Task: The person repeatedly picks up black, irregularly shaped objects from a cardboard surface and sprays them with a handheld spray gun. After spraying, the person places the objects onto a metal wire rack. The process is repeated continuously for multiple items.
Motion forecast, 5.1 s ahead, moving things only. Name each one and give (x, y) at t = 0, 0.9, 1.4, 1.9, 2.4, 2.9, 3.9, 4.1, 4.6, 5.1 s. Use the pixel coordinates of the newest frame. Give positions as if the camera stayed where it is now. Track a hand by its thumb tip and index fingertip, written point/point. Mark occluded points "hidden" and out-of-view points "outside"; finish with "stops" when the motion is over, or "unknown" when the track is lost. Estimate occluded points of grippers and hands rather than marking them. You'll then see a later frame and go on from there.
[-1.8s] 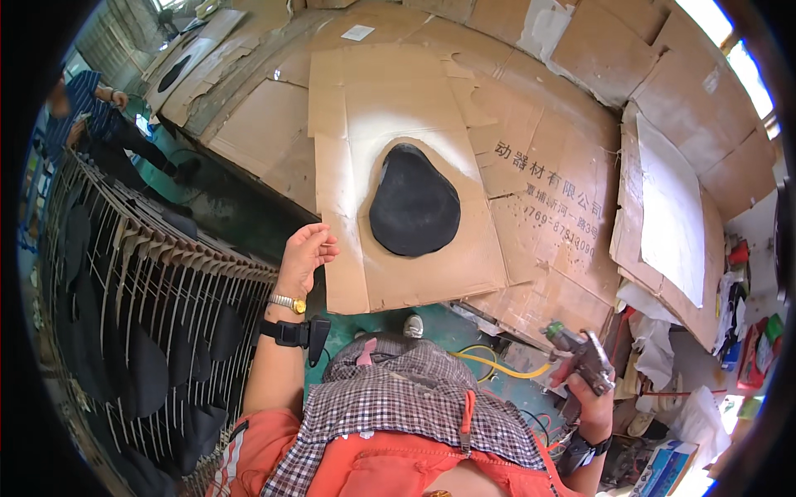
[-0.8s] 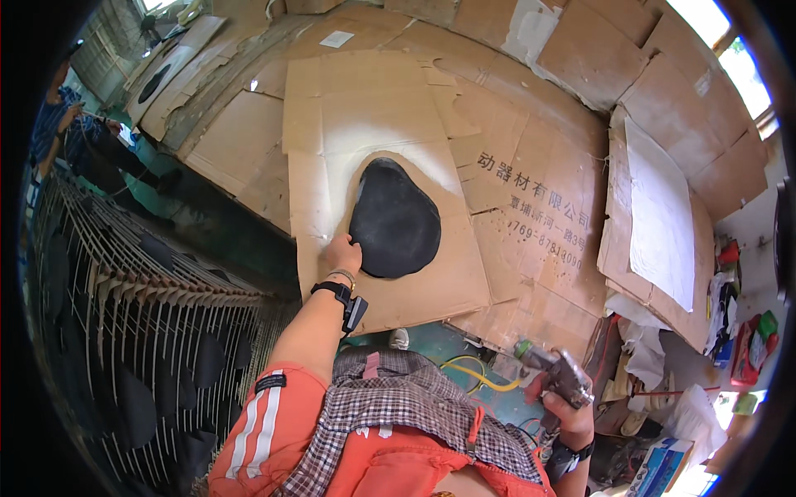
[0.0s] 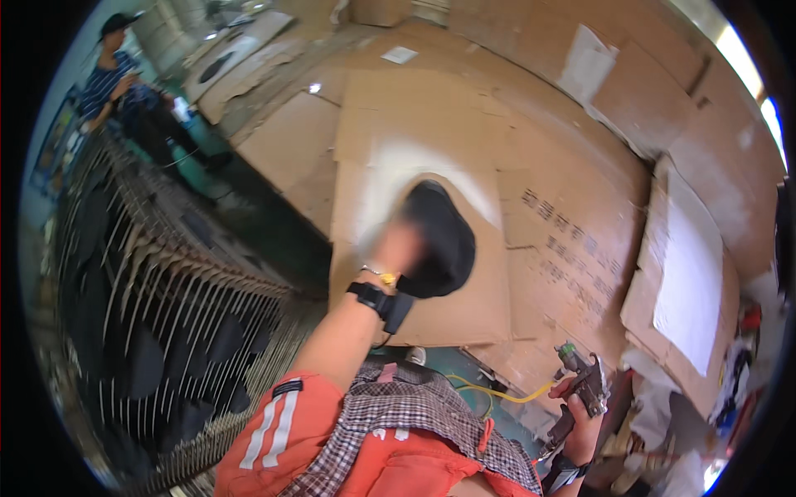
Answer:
metal spray gun: (586, 380) (368, 323) (324, 335) (320, 333) (457, 340) (558, 413) (545, 462) (561, 458) (570, 429) (573, 438)
black pear-shaped fabric piece: (435, 236) hidden hidden (61, 326) stops
right hand: (575, 396)/(580, 369) (361, 336)/(351, 321) (322, 355)/(326, 345) (321, 352)/(321, 345) (454, 366)/(447, 336) (536, 432)/(547, 399) (525, 477)/(547, 434) (538, 475)/(557, 432) (550, 451)/(566, 408) (557, 460)/(570, 416)

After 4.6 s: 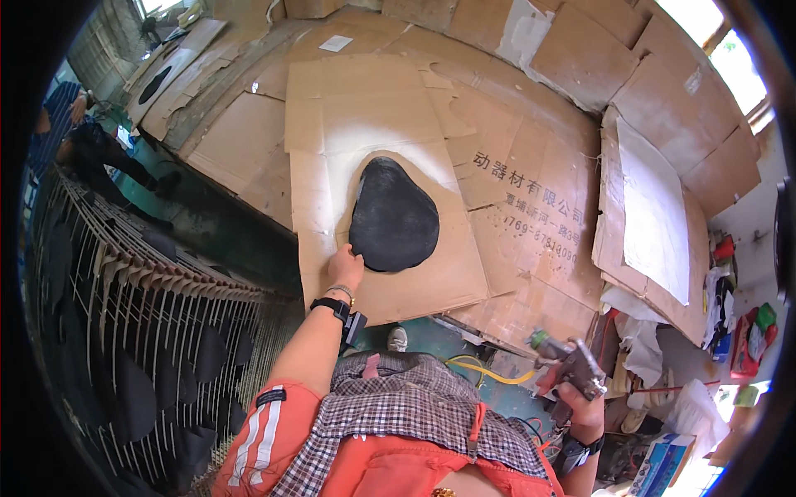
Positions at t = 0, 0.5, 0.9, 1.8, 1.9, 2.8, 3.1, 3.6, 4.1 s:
metal spray gun: (575, 364) (579, 373) (582, 356) (575, 366) (569, 371) (579, 401) (578, 390) (510, 290) (397, 250)
black pear-shaped fabric piece: (393, 219) (394, 218) (394, 217) (252, 224) (252, 230) (262, 218) (269, 217) (188, 122) hidden
left hand: (358, 257)/(351, 249) (358, 253)/(355, 249) (363, 241)/(361, 231) (221, 225)/(222, 196) (218, 225)/(219, 198) (223, 215)/(225, 192) (225, 211)/(227, 186) (112, 148)/(115, 112) unknown
right hand: (562, 389)/(564, 346) (570, 397)/(571, 354) (569, 383)/(572, 340) (559, 390)/(566, 345) (553, 399)/(559, 351) (560, 425)/(569, 382) (564, 415)/(570, 374) (509, 304)/(501, 292) (404, 267)/(395, 268)

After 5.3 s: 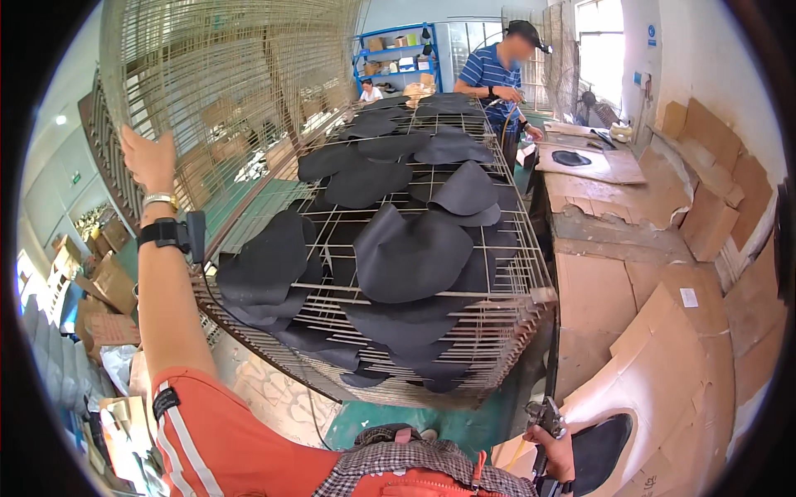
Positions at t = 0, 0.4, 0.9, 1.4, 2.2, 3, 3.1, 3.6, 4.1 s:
metal spray gun: (546, 417) (544, 434) (548, 459) outside hidden outside outside outside (552, 468)
black pear-shaped fabric piece: (599, 451) (599, 451) (599, 451) (599, 451) (592, 458) (600, 462) (611, 463) (689, 398) (312, 194)
hinged wire rack shelf: (236, 106) (258, 120) (395, 169) (419, 170) stops
left hand: (161, 128)/(126, 126) (167, 131)/(157, 135) (284, 271)/(279, 267) (532, 440)/(553, 422) (552, 449)/(555, 444) (584, 446)/(586, 443) (618, 439)/(620, 438) (691, 354)/(699, 353) (253, 179)/(274, 173)
right hand: (533, 430)/(537, 419) (531, 448)/(536, 434) (533, 471)/(540, 454) outside unknown

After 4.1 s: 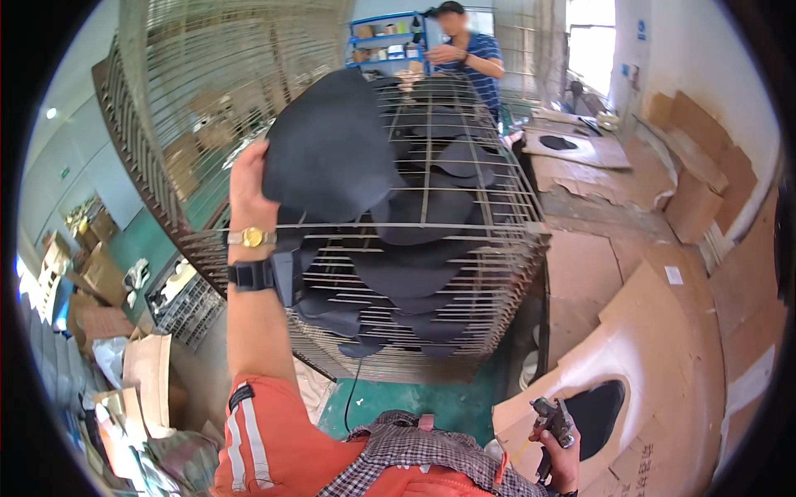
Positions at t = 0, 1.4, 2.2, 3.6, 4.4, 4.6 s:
metal spray gun: (553, 421) outside outside outside (592, 468) (593, 472)
black pear-shaped fabric piece: (330, 147) hidden hidden hidden (256, 210) (256, 210)
black pear-shaped fabric piece: (595, 417) (595, 417) (595, 417) (607, 413) (401, 164) (431, 190)
left hand: (266, 140)/(287, 135) (557, 378)/(564, 373) (538, 407)/(542, 403) (620, 394)/(621, 393) (338, 166)/(328, 155) (374, 205)/(328, 168)
right hand: (543, 432)/(549, 414) outside outside outside (582, 482)/(588, 464) (579, 485)/(590, 465)

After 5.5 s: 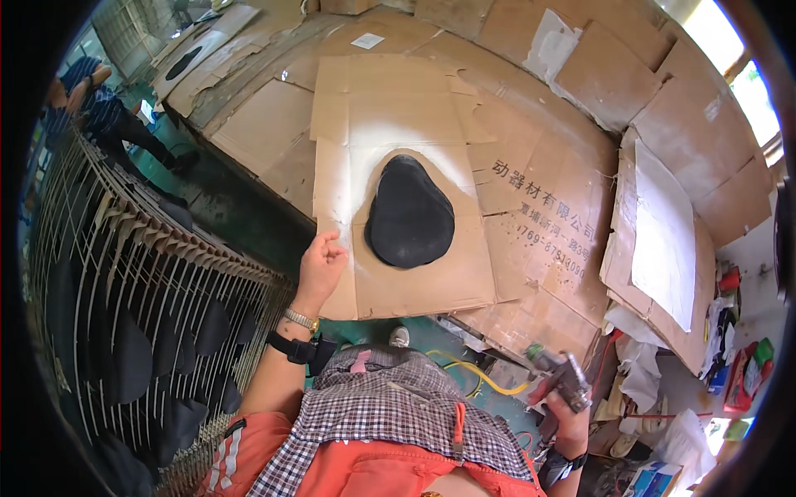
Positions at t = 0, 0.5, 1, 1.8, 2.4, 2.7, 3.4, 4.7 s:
metal spray gun: (563, 378) (569, 365) (574, 349) (573, 350) (547, 325) (502, 293) (453, 271) (572, 378)
black pear-shaped fabric piece: (409, 215) (409, 215) (409, 214) (409, 213) (407, 187) (290, 121) (71, 184) (75, 191)
left hand: (344, 255)/(337, 237) (351, 263)/(347, 255) (374, 254)/(371, 247) (386, 239)/(382, 234) (405, 178)/(407, 152) (231, 113)/(236, 76) unknown
right hand: (549, 396)/(554, 361) (561, 380)/(554, 370) (562, 370)/(563, 343) (561, 367)/(562, 339) (544, 346)/(540, 323) (502, 317)/(495, 295) (452, 296)/(442, 273) (557, 399)/(558, 374)

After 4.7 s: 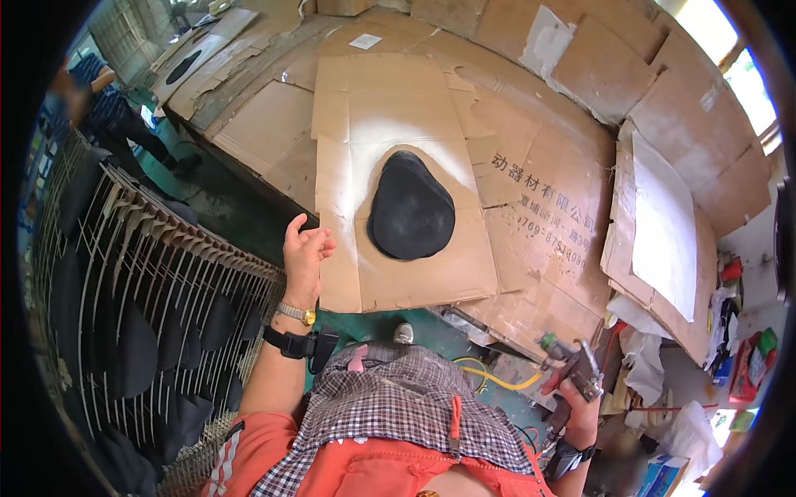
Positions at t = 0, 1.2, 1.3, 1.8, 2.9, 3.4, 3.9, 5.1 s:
metal spray gun: (576, 364) (571, 353) (575, 348) (568, 321) hidden hidden hidden (472, 249)
black pear-shaped fabric piece: (410, 209) (411, 209) (412, 209) (414, 204) (67, 318) (66, 333) hidden hidden
left hand: (323, 231)/(307, 216) (383, 244)/(378, 239) (385, 243)/(382, 237) (399, 220)/(394, 206) (91, 359)/(66, 242) unknown
right hand: (561, 385)/(562, 361) (561, 369)/(562, 339) (563, 366)/(561, 346) (562, 338)/(557, 317) (499, 232)/(513, 208) (119, 287)/(81, 288) unknown

